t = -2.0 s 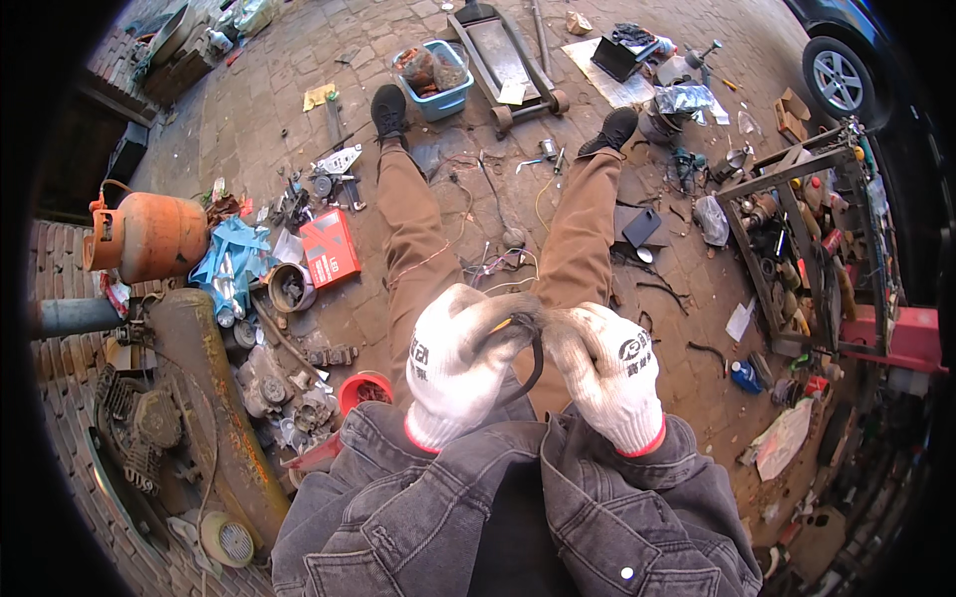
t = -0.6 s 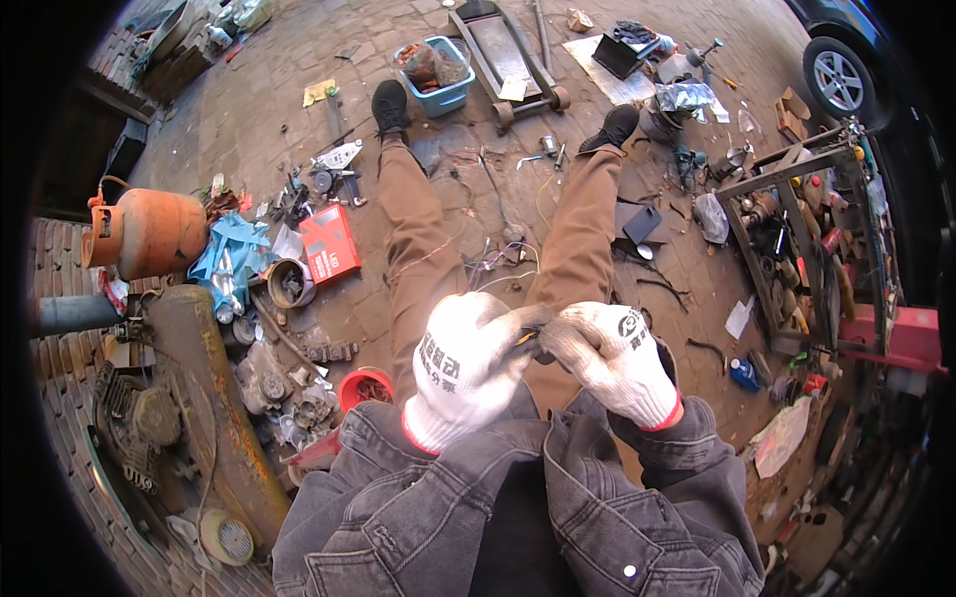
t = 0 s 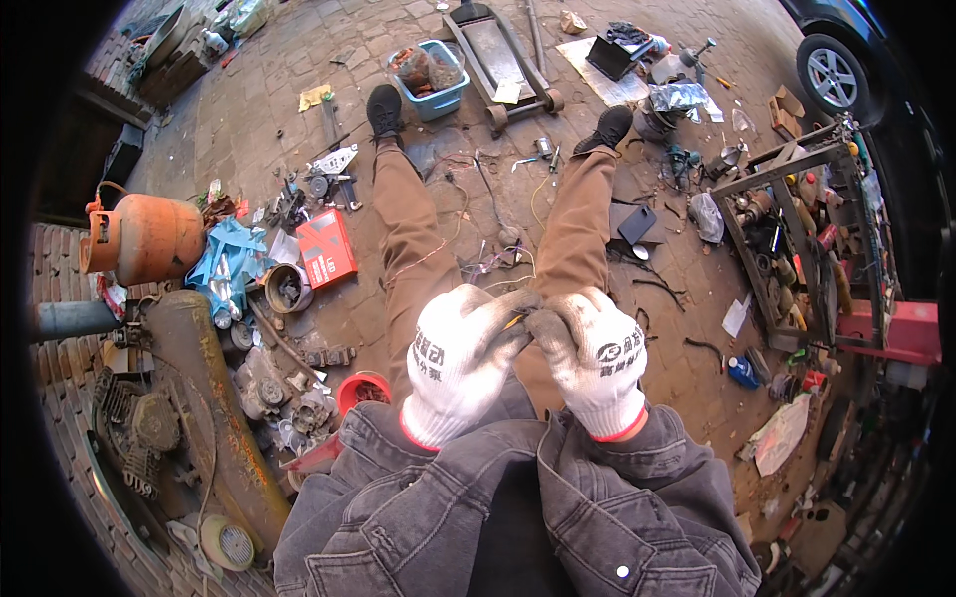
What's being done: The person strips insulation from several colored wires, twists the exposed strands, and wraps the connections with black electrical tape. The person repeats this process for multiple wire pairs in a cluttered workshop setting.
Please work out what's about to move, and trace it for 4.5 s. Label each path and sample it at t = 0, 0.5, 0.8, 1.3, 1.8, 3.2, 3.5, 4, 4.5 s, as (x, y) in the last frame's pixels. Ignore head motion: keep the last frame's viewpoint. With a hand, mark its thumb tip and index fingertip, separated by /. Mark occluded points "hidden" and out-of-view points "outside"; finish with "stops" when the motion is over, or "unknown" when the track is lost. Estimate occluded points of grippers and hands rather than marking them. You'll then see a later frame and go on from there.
colored wire harness with black corrugated sleeve and tape: (527, 316) (536, 324) (534, 338) (532, 327) (641, 279) (590, 286) (588, 269) (619, 277) (689, 271)
left hand: (522, 342)/(525, 296) (517, 350)/(519, 317) (513, 359)/(515, 332) (508, 348)/(509, 326) (542, 383)/(542, 369) (556, 337)/(545, 324) (538, 359)/(561, 366) (567, 367)/(582, 374) (460, 310)/(476, 359)
right hand: (543, 332)/(544, 306) (544, 331)/(537, 305) (542, 346)/(530, 327) (538, 342)/(530, 323) (699, 212)/(682, 223) (599, 246)/(573, 258) (585, 249)/(566, 252) (651, 213)/(628, 214) (725, 215)/(697, 204)

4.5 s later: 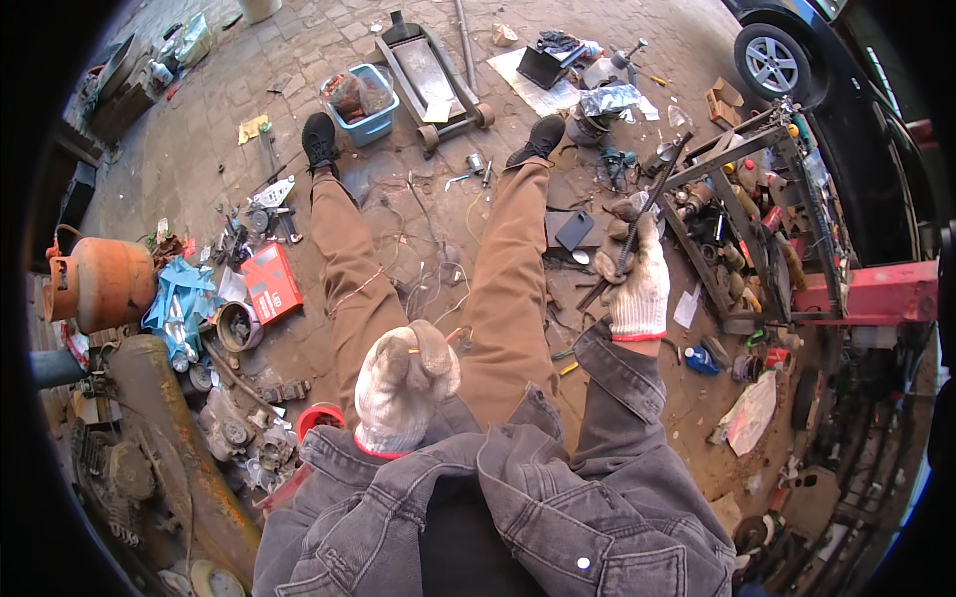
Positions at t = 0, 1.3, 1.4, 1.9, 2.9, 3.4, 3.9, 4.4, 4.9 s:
colored wire harness with black corrugated sleeve and tape: (612, 276) (462, 357) (474, 356) (481, 370) (535, 294) (465, 216) (419, 298) (440, 326) (439, 339)
left hand: (384, 340)/(407, 385) (337, 336)/(366, 398) (344, 336)/(388, 366) (469, 385)/(464, 347) (437, 355)/(449, 324) (360, 298)/(368, 288) (354, 300)/(370, 273) (404, 327)/(409, 312) (418, 351)/(425, 316)
right hand: (652, 214)/(622, 206) (471, 381)/(457, 336) (473, 387)/(473, 348) (476, 390)/(483, 361) (549, 294)/(545, 259) (502, 262)/(499, 237) (429, 324)/(421, 314) (458, 317)/(451, 348) (456, 340)/(443, 349)

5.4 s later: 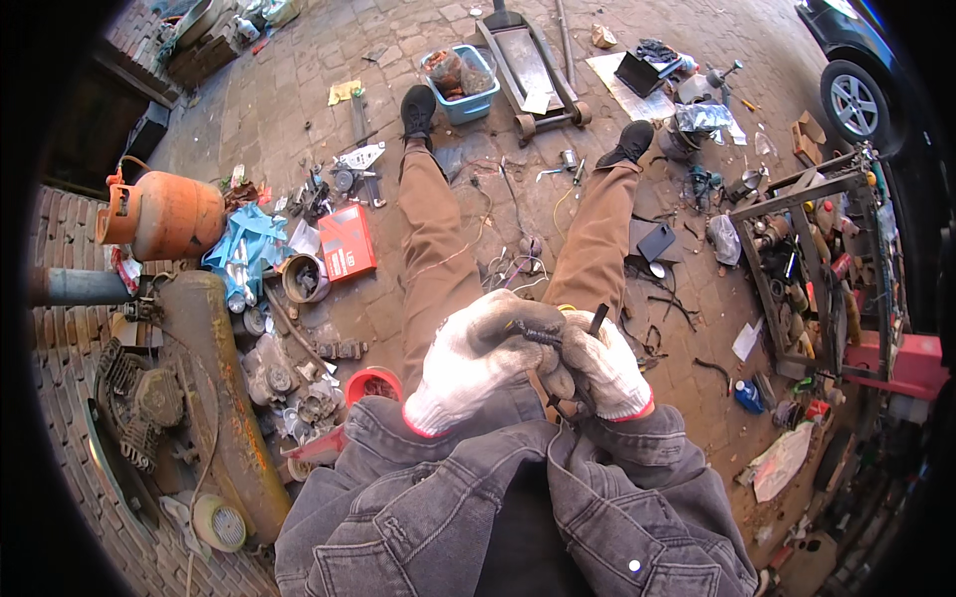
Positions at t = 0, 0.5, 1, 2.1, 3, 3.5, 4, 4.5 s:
colored wire harness with black corrugated sleeve and tape: (544, 336) (539, 326) (552, 350) (540, 357) (551, 340) (535, 340) (523, 338) (511, 334)
left hand: (533, 351)/(550, 326) (529, 342)/(536, 313) (538, 360)/(539, 337) (529, 364)/(532, 335) (513, 358)/(529, 332) (504, 354)/(512, 328) (495, 347)/(506, 327) (488, 324)/(494, 316)
right hand: (557, 338)/(532, 332) (546, 350)/(535, 332) (598, 350)/(583, 324) (540, 390)/(549, 339) (588, 342)/(580, 302) (566, 374)/(550, 332) (529, 356)/(533, 342) (518, 357)/(521, 345)

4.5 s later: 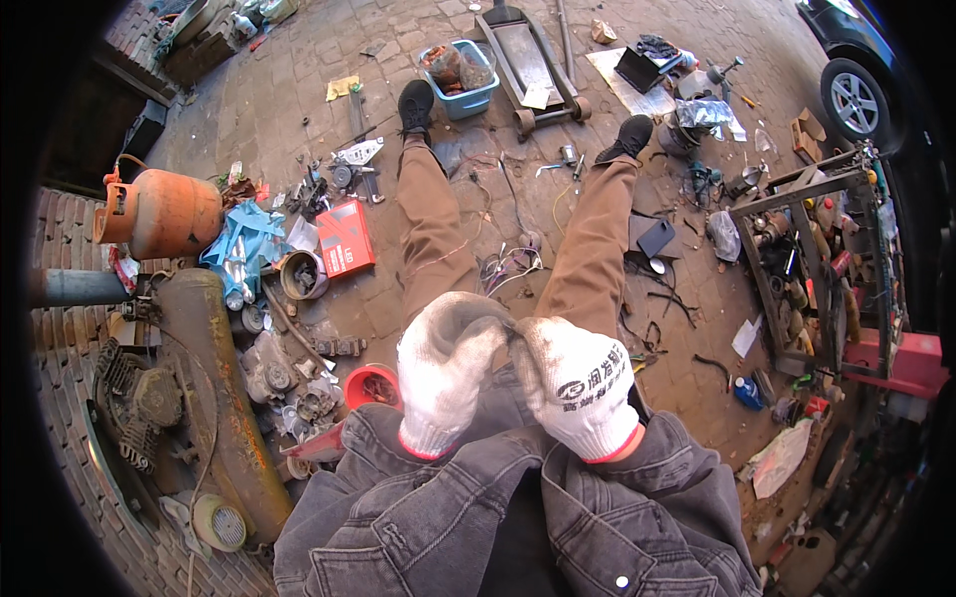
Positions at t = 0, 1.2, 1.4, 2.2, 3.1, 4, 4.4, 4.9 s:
colored wire harness with black corrugated sleeve and tape: (514, 331) (519, 333) (524, 330) (516, 313) (534, 322) (524, 333) stops
left hand: (490, 321)/(496, 312) (459, 312)/(479, 302) (492, 329)/(498, 307) (503, 332)/(505, 310) (483, 307)/(495, 299) (511, 348)/(504, 311) (515, 348)/(508, 311) (518, 342)/(515, 310)
right hand: (520, 355)/(524, 342) (566, 360)/(552, 341) (536, 362)/(535, 334) (521, 349)/(522, 328) (551, 338)/(551, 313) (549, 357)/(542, 315) (543, 359)/(538, 317) (543, 354)/(548, 334)

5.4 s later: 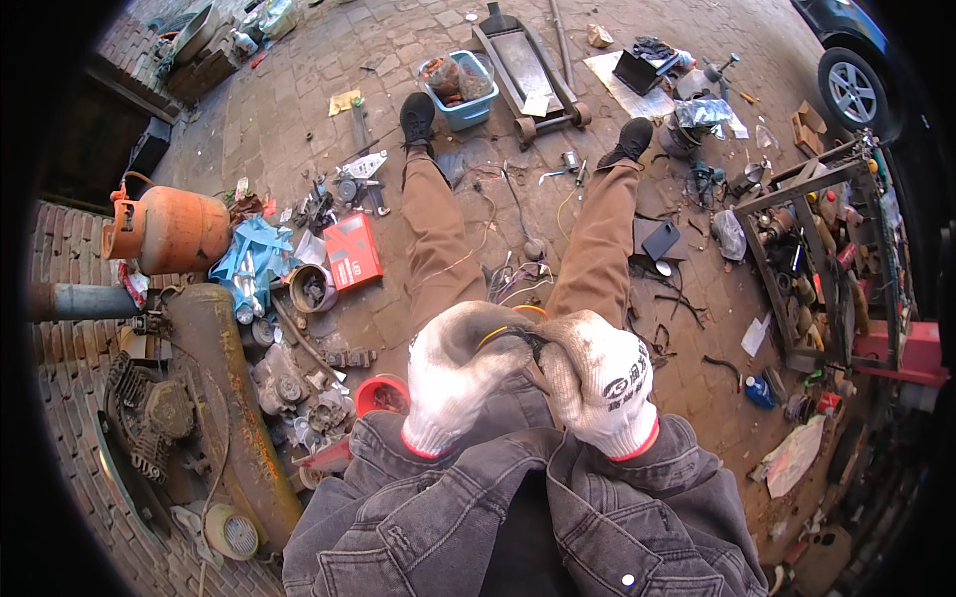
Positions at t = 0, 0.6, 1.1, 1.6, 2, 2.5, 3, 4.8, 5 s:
colored wire harness with black corrugated sleeve and tape: (530, 337) (524, 336) (522, 329) (523, 328) (529, 315) (528, 320) (525, 322) (535, 353) (536, 350)
left hand: (518, 350)/(515, 320) (514, 356)/(518, 325) (503, 336)/(505, 321) (482, 321)/(494, 309) (483, 316)/(502, 307) (504, 326)/(504, 308) (497, 317)/(495, 300) (507, 320)/(531, 320) (506, 319)/(534, 317)
right hand: (546, 357)/(542, 329) (535, 359)/(537, 340) (526, 357)/(531, 346) (530, 350)/(537, 353) (533, 344)/(535, 308) (543, 336)/(535, 314) (538, 348)/(527, 325) (544, 376)/(524, 360) (551, 365)/(531, 354)

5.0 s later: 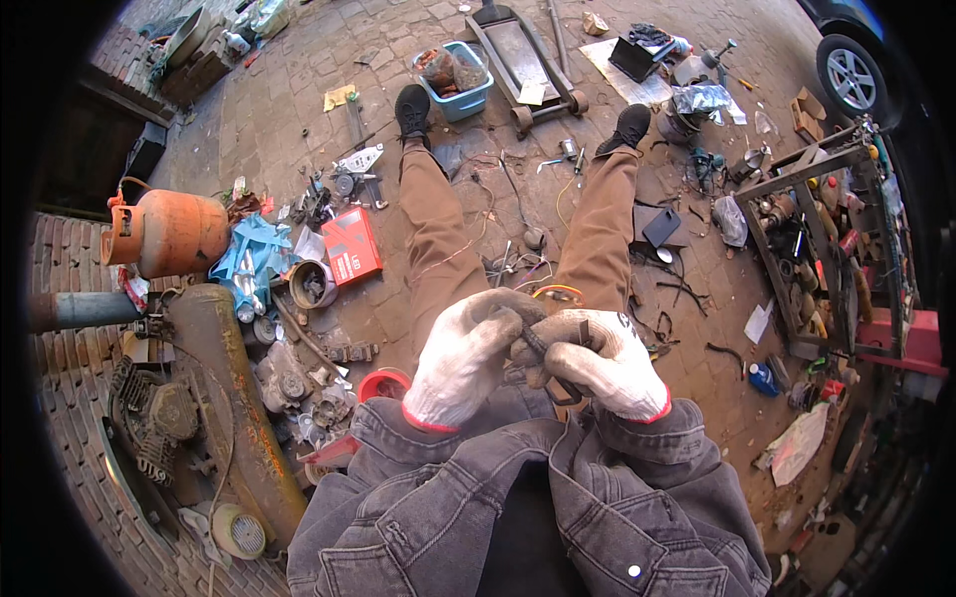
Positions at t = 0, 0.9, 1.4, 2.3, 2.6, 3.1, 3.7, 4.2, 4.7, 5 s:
colored wire harness with black corrugated sleeve and tape: (535, 340) (533, 331) (531, 320) (533, 309) (527, 325) (547, 329) (549, 349) (542, 348) (528, 352) (529, 347)
left hand: (504, 309)/(532, 306) (528, 324)/(522, 284) (518, 318)/(525, 287) (505, 321)/(504, 298) (502, 328)/(505, 313) (523, 340)/(527, 315) (519, 348)/(522, 314) (541, 371)/(544, 327) (529, 373)/(522, 330) (530, 372)/(519, 325)
right hand: (551, 355)/(530, 344) (543, 344)/(530, 326) (539, 338)/(533, 317) (573, 323)/(561, 303) (545, 347)/(535, 309) (568, 322)/(543, 327) (569, 356)/(541, 344) (562, 353)/(542, 340) (569, 375)/(554, 348) (564, 377)/(562, 345)

